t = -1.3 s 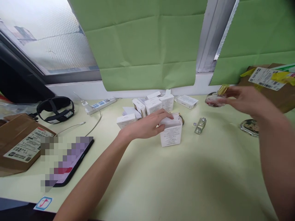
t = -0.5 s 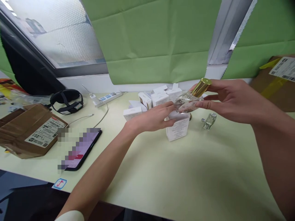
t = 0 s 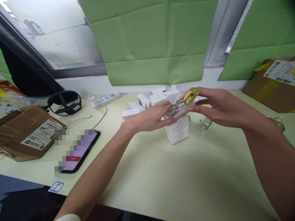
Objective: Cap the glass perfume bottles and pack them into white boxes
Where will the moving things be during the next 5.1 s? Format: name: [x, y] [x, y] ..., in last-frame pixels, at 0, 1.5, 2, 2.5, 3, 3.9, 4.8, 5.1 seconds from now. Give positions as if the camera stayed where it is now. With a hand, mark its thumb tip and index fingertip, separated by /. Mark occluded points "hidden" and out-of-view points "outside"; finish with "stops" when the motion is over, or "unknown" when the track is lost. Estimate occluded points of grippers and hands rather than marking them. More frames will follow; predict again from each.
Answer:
round clear perfume bottle with gold cap: [181, 108] [176, 116] [176, 118] [176, 119] [176, 122] [176, 125] stops
left hand: [178, 121]/[178, 115] [175, 127]/[176, 117] [177, 123]/[170, 120] [176, 126]/[173, 123] [175, 128]/[176, 120] [170, 123]/[179, 114] [173, 117]/[176, 118] [171, 122]/[177, 117]
right hand: [188, 111]/[177, 101] [179, 121]/[176, 116] [178, 121]/[179, 119] [179, 116]/[176, 116] [176, 124]/[177, 128] [193, 117]/[184, 115] [189, 127]/[187, 125] [187, 126]/[185, 125]

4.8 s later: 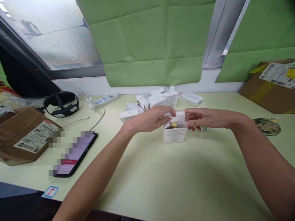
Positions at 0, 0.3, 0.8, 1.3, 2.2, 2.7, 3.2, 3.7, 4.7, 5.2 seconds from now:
left hand: [172, 118]/[175, 119] [171, 123]/[176, 118] [174, 117]/[178, 114] [173, 125]/[178, 121] [172, 127]/[180, 123] [173, 129]/[181, 122] [175, 125]/[179, 123] [174, 127]/[177, 124] [181, 124]/[182, 123] [180, 125]/[182, 122]
right hand: [188, 128]/[186, 125] [186, 127]/[184, 126] [185, 125]/[182, 126] [184, 123]/[177, 119] [181, 126]/[175, 125] [182, 129]/[175, 124] [183, 125]/[175, 124] [182, 126]/[175, 124] [180, 124]/[175, 118] [178, 124]/[174, 119]

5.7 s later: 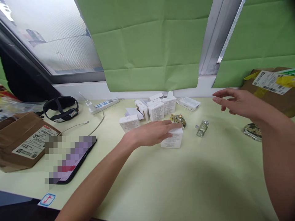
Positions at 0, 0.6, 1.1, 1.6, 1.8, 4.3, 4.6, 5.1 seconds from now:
white printed perfume box: [172, 139] [150, 124] [150, 122] stops
white printed perfume box: [189, 104] [189, 104] [189, 104] [205, 95] [216, 88] [189, 154] stops
plain white inner box liner: hidden hidden hidden hidden hidden [206, 130] [203, 130] [200, 126]
left hand: [172, 134]/[182, 127] [152, 119]/[157, 113] [152, 116]/[157, 110] [154, 109]/[159, 103] [134, 95]/[134, 89] [177, 145]/[175, 141] [190, 145]/[188, 106] [193, 140]/[190, 110]
right hand: [212, 99]/[213, 98] [213, 99]/[214, 98] [191, 106]/[197, 96] unknown

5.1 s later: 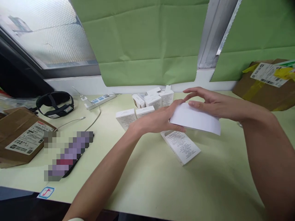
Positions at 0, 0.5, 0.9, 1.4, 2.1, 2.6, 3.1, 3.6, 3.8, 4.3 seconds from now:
white printed perfume box: [182, 147] [182, 147] [187, 141] [175, 125] [176, 127] stops
plain white inner box liner: [195, 118] [189, 110] [191, 106] [203, 87] [192, 94] [184, 102] [186, 102] [181, 106] stops
left hand: [188, 132]/[186, 103] [178, 133]/[177, 121] [173, 136]/[168, 135] [173, 120]/[171, 122] [173, 119]/[172, 118] [173, 122]/[177, 119] [173, 122]/[176, 117] [174, 123]/[176, 121] [177, 123]/[178, 120] [178, 121]/[178, 117]
right hand: [193, 102]/[185, 92] [196, 108]/[189, 98] [199, 102]/[192, 96] [212, 86]/[207, 77] [200, 100]/[191, 82] [190, 111]/[177, 96] [192, 112]/[180, 94] [189, 115]/[176, 100] [188, 116]/[175, 101] [187, 115]/[176, 105]

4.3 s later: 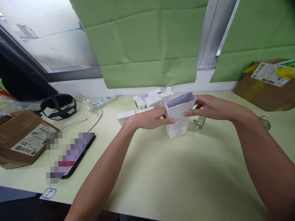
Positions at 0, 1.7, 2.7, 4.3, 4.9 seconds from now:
white printed perfume box: [178, 128] [178, 127] [179, 129] [179, 131] [175, 139]
plain white inner box liner: [180, 107] [180, 111] [180, 118] [181, 118] [176, 121]
left hand: [178, 121]/[178, 118] [177, 119]/[170, 119] [177, 122]/[179, 121] [175, 120]/[179, 114] [172, 124]/[174, 120]
right hand: [187, 115]/[176, 106] [185, 115]/[180, 112] [181, 124]/[179, 125] [180, 117]/[174, 105] [220, 89]/[212, 80]

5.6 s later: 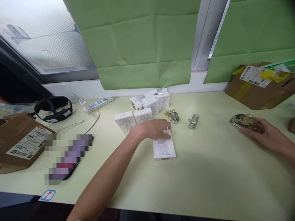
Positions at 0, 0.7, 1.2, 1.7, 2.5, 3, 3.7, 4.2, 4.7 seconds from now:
white printed perfume box: [164, 147] [156, 142] stops
round glass perfume bottle with gold pattern: [243, 122] [244, 121] [233, 126] [234, 128] [234, 129] [211, 138] [176, 133] stops
round glass perfume bottle with gold pattern: [173, 116] [173, 116] [176, 115] [182, 110] stops
small gold bottle cap: hidden hidden hidden hidden [168, 118] [168, 118] [175, 125] [184, 130] [188, 132]
left hand: [172, 137]/[171, 130] [171, 130]/[173, 120] [173, 118]/[172, 103] [175, 112]/[176, 100] [169, 114]/[168, 110] [170, 110]/[169, 109] [175, 124]/[177, 126] [185, 129]/[184, 133] [191, 129]/[187, 136]
right hand: [238, 127]/[244, 118] [240, 127]/[248, 122] [232, 132]/[234, 124] [231, 133]/[232, 126] [231, 136]/[230, 126] [211, 145]/[208, 136] [177, 140]/[177, 130] [186, 138]/[187, 126] [188, 137]/[188, 131]

